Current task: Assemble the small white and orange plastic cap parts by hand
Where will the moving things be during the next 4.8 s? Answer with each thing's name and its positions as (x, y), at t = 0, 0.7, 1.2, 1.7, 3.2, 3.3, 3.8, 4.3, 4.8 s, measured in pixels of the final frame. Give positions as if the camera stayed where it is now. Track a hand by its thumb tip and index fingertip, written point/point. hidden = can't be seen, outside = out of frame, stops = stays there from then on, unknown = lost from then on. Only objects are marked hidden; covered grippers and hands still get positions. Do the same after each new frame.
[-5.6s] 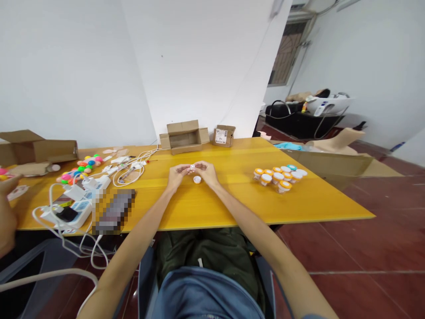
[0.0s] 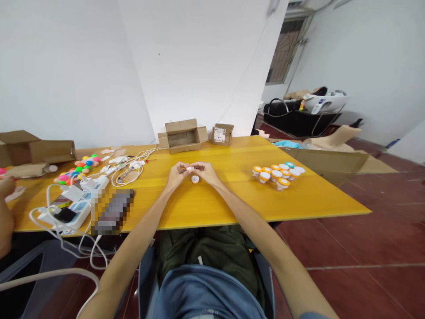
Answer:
small white plastic insert: (189, 169) (189, 168) (189, 167) (189, 168) (189, 167) (189, 167) (189, 166) (188, 166) (180, 162)
left hand: (194, 171)/(186, 169) (193, 171)/(185, 169) (193, 169)/(187, 168) (193, 169)/(187, 168) (192, 169)/(188, 168) (192, 169)/(187, 167) (192, 168)/(188, 166) (189, 166)/(186, 166) (180, 161)/(179, 162)
right hand: (188, 171)/(187, 169) (188, 170)/(186, 168) (188, 170)/(187, 168) (189, 169)/(187, 168) (189, 169)/(188, 169) (189, 169)/(188, 169) (190, 169)/(189, 169) (189, 171)/(187, 170) (189, 187)/(189, 178)

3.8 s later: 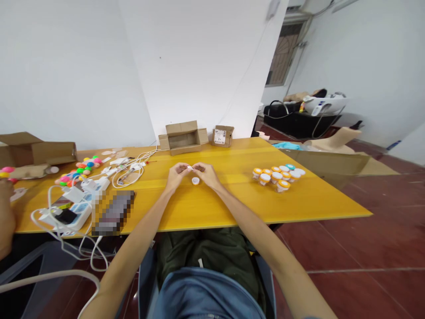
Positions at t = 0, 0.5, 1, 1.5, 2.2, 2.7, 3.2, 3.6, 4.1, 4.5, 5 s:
small white plastic insert: (189, 167) (188, 168) (180, 164) (182, 165) (190, 168) (192, 170) (201, 164) (199, 167) (197, 171) stops
left hand: (192, 170)/(189, 168) (190, 167)/(187, 167) (181, 162)/(179, 164) (183, 163)/(182, 164) (193, 171)/(189, 169) (195, 171)/(191, 170) (199, 182)/(198, 174) stops
right hand: (190, 171)/(189, 171) (189, 172)/(188, 172) (189, 189)/(189, 180) (191, 182)/(192, 177) (191, 173)/(191, 175) (191, 172)/(189, 171) (197, 166)/(194, 164) (196, 170)/(194, 167) (195, 173)/(194, 171) (194, 174)/(193, 172) (194, 177)/(192, 176)

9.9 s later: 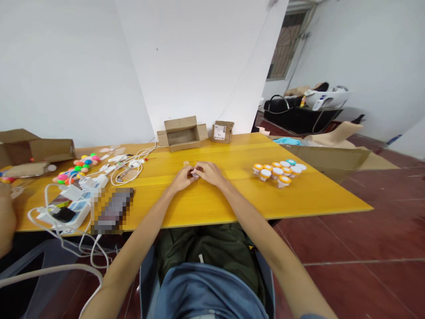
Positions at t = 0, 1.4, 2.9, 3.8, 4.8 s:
left hand: (198, 178)/(195, 176) (198, 178)/(196, 174) (196, 171)/(192, 165) stops
right hand: (191, 172)/(193, 173) (191, 171)/(192, 172) (192, 167)/(195, 166) (191, 162)/(191, 168) (192, 160)/(190, 156)

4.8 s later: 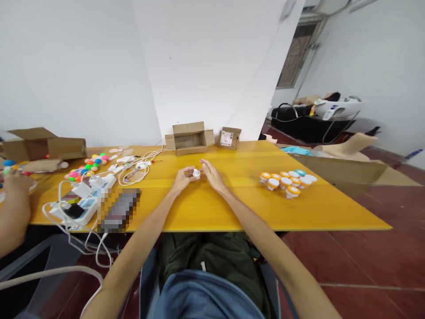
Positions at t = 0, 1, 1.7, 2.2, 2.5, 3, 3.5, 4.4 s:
clear plastic cap: hidden hidden (206, 168) (199, 175) (199, 174) (195, 175) stops
left hand: (200, 179)/(196, 171) (197, 180)/(193, 173) (197, 181)/(197, 175) (198, 182)/(196, 175) (199, 180)/(197, 174) (198, 174)/(199, 172) (199, 177)/(197, 172) (197, 171)/(197, 174)
right hand: (199, 164)/(197, 160) (195, 176)/(190, 161) (201, 171)/(200, 164) (198, 178)/(192, 173) (197, 178)/(194, 172) (198, 178)/(195, 174) (197, 176)/(198, 180) (197, 178)/(196, 175)

